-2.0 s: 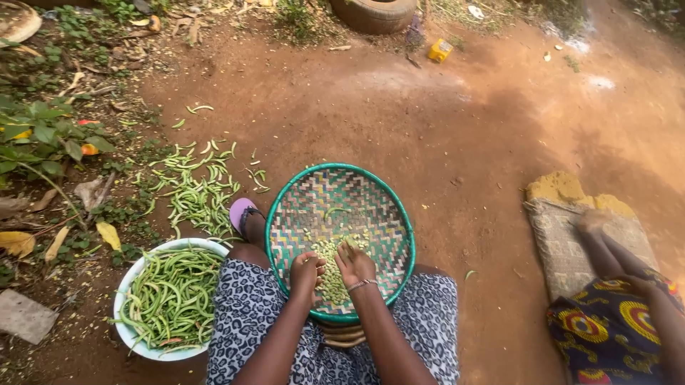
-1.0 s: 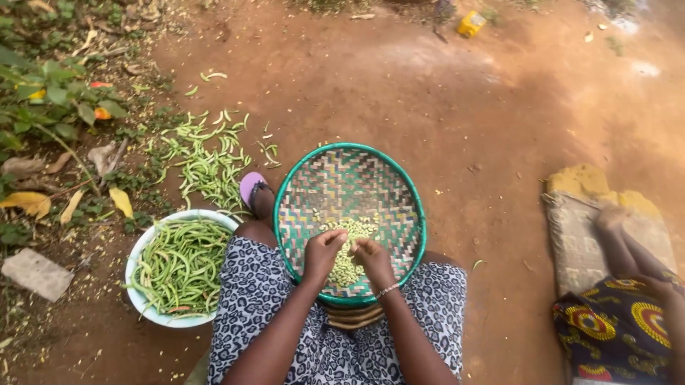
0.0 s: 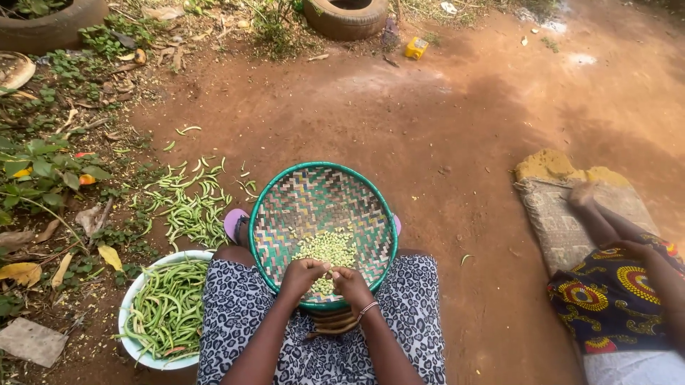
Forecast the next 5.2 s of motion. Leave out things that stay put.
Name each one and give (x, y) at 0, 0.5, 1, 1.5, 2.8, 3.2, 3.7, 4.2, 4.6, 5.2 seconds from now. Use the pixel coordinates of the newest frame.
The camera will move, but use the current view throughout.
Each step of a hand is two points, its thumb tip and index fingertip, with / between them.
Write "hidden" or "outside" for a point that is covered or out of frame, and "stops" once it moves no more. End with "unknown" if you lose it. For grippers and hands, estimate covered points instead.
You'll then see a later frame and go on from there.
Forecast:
small green bean pod: (330, 269) (338, 268) (330, 263) (333, 265) (323, 264) (320, 260) (325, 260) (340, 259) (326, 263) (323, 264)
left hand: (328, 264)/(327, 272) (325, 271)/(331, 268) (327, 261)/(325, 261) (328, 261)/(328, 260) (319, 257)/(321, 261) (309, 259)/(308, 258) (323, 254)/(325, 258) (319, 262)/(320, 269) (314, 262)/(323, 256) (322, 256)/(326, 257)
right hand: (333, 272)/(328, 272) (355, 259)/(345, 259) (326, 265)/(326, 264) (329, 265)/(325, 266) (326, 262)/(324, 262) (332, 259)/(323, 257) (328, 260)/(325, 264) (347, 249)/(336, 261) (334, 253)/(332, 255) (329, 257)/(321, 267)

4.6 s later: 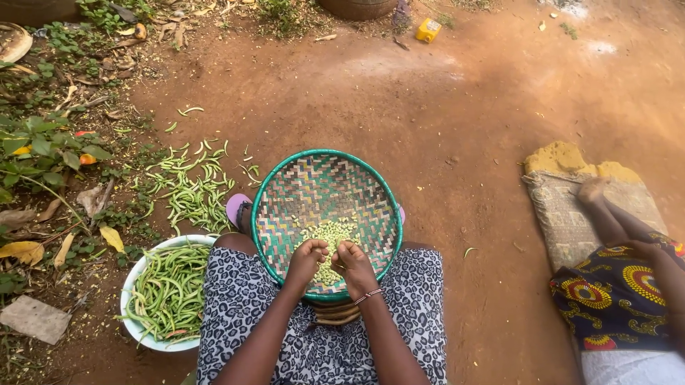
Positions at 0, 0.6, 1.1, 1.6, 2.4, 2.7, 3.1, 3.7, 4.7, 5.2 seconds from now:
small green bean pod: (330, 253) (327, 254) (322, 255) (329, 254) (325, 259) (326, 254) (338, 258) (324, 255) (297, 254) (289, 236)
left hand: (318, 252)/(327, 246) (326, 247)/(330, 248) (323, 249)/(327, 257) (327, 248)/(329, 253) (327, 252)/(323, 259) (329, 252)/(329, 256) (333, 266)/(330, 274) (321, 250)/(325, 250) (291, 245)/(294, 245) (281, 238)/(286, 238)
right hand: (338, 244)/(336, 245) (333, 248)/(324, 257) (327, 252)/(323, 265) (335, 248)/(327, 261) (336, 249)/(330, 262) (327, 248)/(328, 251) (340, 254)/(338, 259) (326, 252)/(326, 254) (378, 274)/(363, 269) unknown

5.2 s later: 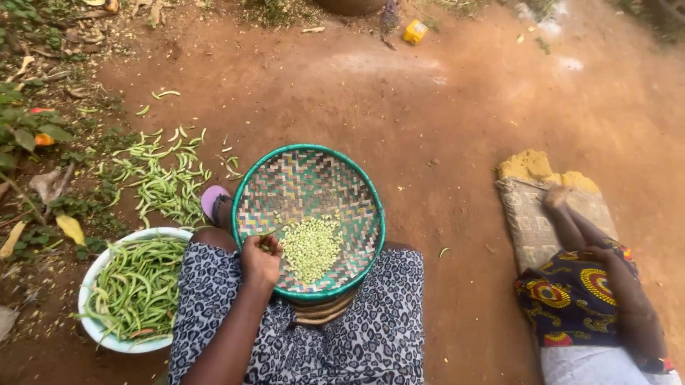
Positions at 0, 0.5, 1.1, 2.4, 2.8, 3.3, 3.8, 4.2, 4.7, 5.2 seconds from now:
left hand: (258, 238)/(263, 238) (251, 231)/(259, 229) (163, 184)/(191, 197) (153, 301)/(156, 298) (146, 252)/(154, 229) (159, 252)/(157, 216) (153, 247)/(158, 239) (152, 248)/(161, 243) (202, 260)/(184, 243) (190, 259)/(189, 247)

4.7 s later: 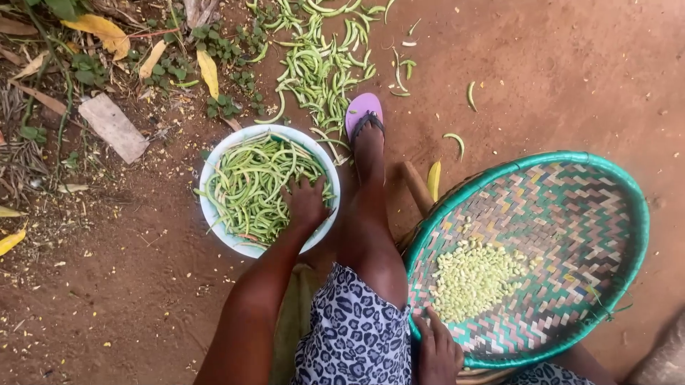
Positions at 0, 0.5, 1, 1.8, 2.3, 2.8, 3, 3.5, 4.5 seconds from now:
handful of green bean pods: hidden hidden (317, 203) outside hidden hidden outside hidden hidden
long pale green bean pod: hidden hidden hidden hidden hidden hidden hidden (458, 275) (492, 316)
left hand: (334, 209)/(323, 176) (321, 198)/(324, 180) (311, 202)/(315, 181) (295, 219)/(282, 183) (310, 244)/(291, 198) (457, 290)/(449, 229) (466, 271)/(436, 223) (450, 281)/(462, 265) (483, 332)/(528, 312)
right hand: (411, 349)/(414, 316) (409, 351)/(415, 314) (404, 355)/(414, 313) (422, 365)/(426, 333) (407, 365)/(412, 338) outside/(392, 370) outside/(385, 364) (444, 373)/(441, 351) (556, 336)/(541, 323)

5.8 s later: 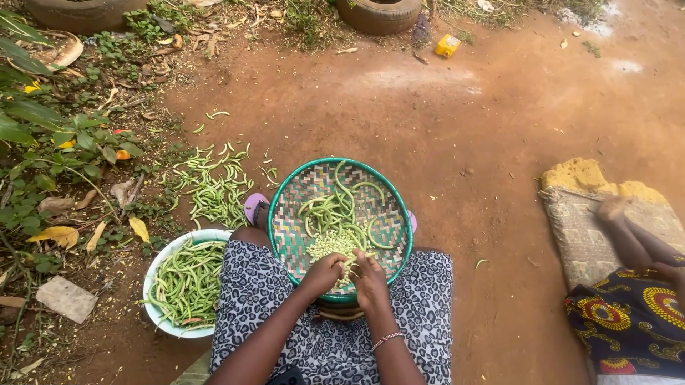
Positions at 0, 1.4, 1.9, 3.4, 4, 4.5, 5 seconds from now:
long pale green bean pod: (349, 267) (317, 247) (347, 266) (356, 260) (353, 262) (348, 265) (347, 265)
left hand: (343, 263)/(348, 261) (314, 245)/(320, 242) (343, 262)/(345, 268) (339, 263)/(344, 255) (344, 260)/(342, 247) (346, 264)/(347, 267) (343, 258)/(343, 267)

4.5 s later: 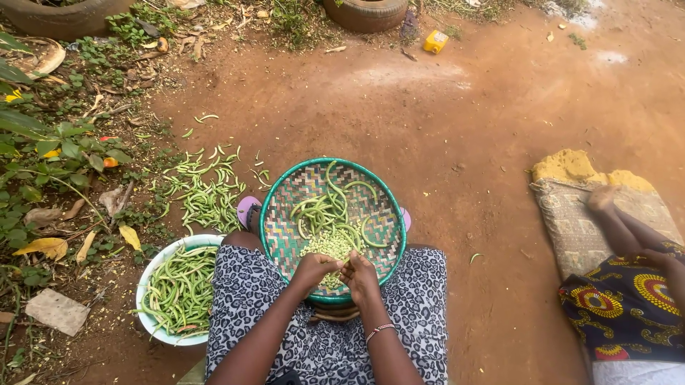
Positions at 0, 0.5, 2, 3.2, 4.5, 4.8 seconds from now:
long pale green bean pod: (342, 264) (341, 264) (335, 266) (337, 262) (338, 285) (341, 285)
left hand: (340, 262)/(341, 266) (337, 257)/(337, 266) (333, 253)/(329, 259) (336, 254)/(335, 254) (331, 248)/(338, 242) (338, 257)/(338, 257)
right hand: (353, 249)/(348, 258) (350, 254)/(343, 257) (344, 254)/(342, 262) (342, 253)/(342, 254) (339, 256)/(329, 261) (347, 256)/(338, 260)

